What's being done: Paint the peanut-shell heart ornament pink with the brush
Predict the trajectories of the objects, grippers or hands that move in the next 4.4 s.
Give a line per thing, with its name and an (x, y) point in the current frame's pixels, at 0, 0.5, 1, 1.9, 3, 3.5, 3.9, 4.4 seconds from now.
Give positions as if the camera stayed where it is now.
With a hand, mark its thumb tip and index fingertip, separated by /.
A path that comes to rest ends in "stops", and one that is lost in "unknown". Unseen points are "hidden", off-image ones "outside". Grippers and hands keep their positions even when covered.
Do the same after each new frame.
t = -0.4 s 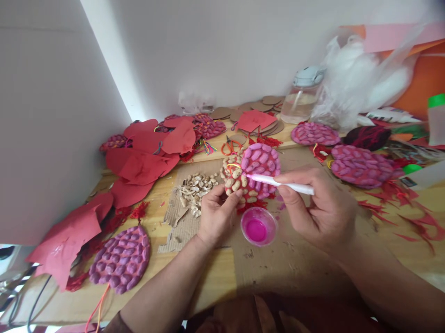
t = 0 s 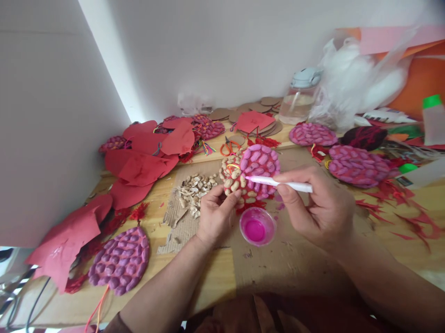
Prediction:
white brush pen with pink tip: (279, 183) (284, 175) (276, 184) (272, 192) (264, 221) (260, 222) (281, 191) (272, 189)
right hand: (281, 186)/(276, 182) (284, 177)/(285, 172) (277, 188)/(274, 182) (272, 195)/(266, 193) (263, 224)/(261, 229) (257, 222)/(259, 231) (282, 197)/(276, 189) (276, 195)/(269, 191)

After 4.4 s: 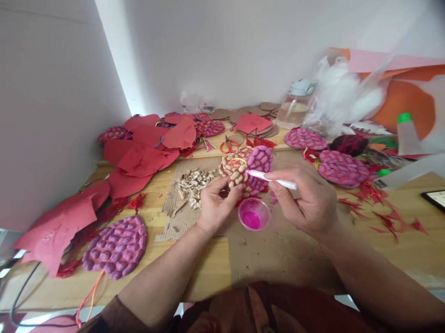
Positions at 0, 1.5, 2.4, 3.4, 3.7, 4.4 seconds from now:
white brush pen with pink tip: (270, 179) (276, 172) (274, 176) (274, 174) (274, 177) (266, 185)
right hand: (273, 184)/(268, 180) (279, 177)/(275, 168) (276, 179)/(271, 173) (276, 177)/(272, 171) (274, 179)/(270, 173) (269, 189)/(262, 185)

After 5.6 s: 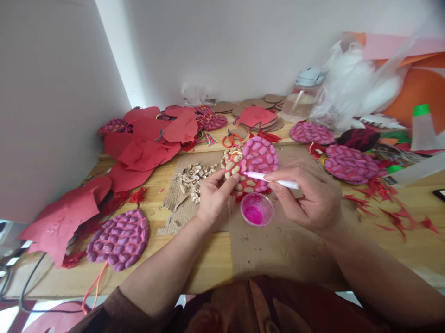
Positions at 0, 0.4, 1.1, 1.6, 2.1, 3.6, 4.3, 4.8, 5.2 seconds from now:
white brush pen with pink tip: (270, 179) (267, 182) (273, 204) (259, 209) (286, 169) (275, 172) (271, 172) (267, 178) (270, 177)
right hand: (272, 184)/(268, 180) (269, 185)/(263, 183) (271, 205)/(269, 207) (257, 208)/(264, 216) (289, 172)/(283, 165) (277, 178)/(272, 172) (272, 178)/(268, 174) (268, 182)/(264, 178) (273, 180)/(267, 176)

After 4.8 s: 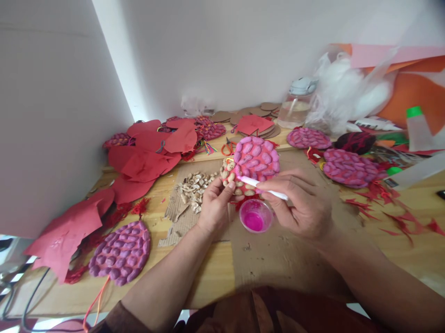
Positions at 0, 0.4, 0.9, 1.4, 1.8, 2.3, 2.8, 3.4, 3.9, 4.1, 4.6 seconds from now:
white brush pen with pink tip: (263, 187) (266, 186) (272, 179) (268, 183) (269, 182) (271, 181) (277, 181) (260, 214) (255, 217) (254, 214) (278, 185)
right hand: (265, 190)/(260, 187) (269, 188)/(263, 185) (276, 184)/(271, 176) (273, 186)/(267, 182) (272, 185)/(267, 179) (274, 185)/(269, 179) (279, 187)/(275, 180) (259, 215)/(253, 216) (250, 218)/(255, 224) (248, 216)/(251, 220) (282, 188)/(274, 182)

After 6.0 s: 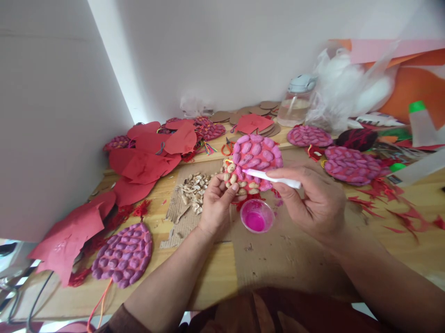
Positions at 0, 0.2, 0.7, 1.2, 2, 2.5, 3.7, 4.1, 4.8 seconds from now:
right hand: (278, 184)/(270, 176) (278, 184)/(271, 177) (281, 182)/(273, 178) (274, 185)/(266, 179) (273, 186)/(269, 178) (274, 185)/(271, 176) (269, 189)/(264, 182) stops

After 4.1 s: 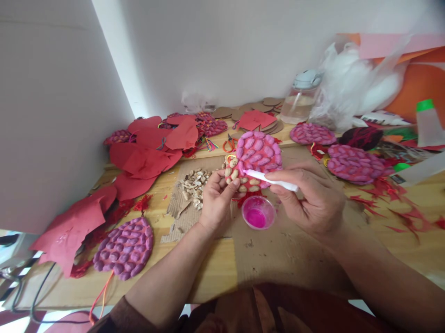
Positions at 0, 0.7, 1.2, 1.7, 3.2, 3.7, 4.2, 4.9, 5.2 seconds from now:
partly painted peanut-shell heart ornament: (254, 161) (252, 161) (253, 161) (253, 161) (252, 161) (250, 160) (245, 161) stops
white brush pen with pink tip: (270, 179) (270, 178) (272, 178) (273, 176) (270, 180) (267, 180) (274, 205) (263, 209) (262, 208)
right hand: (272, 185)/(269, 178) (274, 183)/(269, 177) (275, 182)/(270, 175) (275, 181)/(269, 173) (273, 182)/(267, 176) (273, 183)/(265, 177) (272, 204)/(271, 205) (257, 210)/(257, 212) (257, 209)/(256, 213)

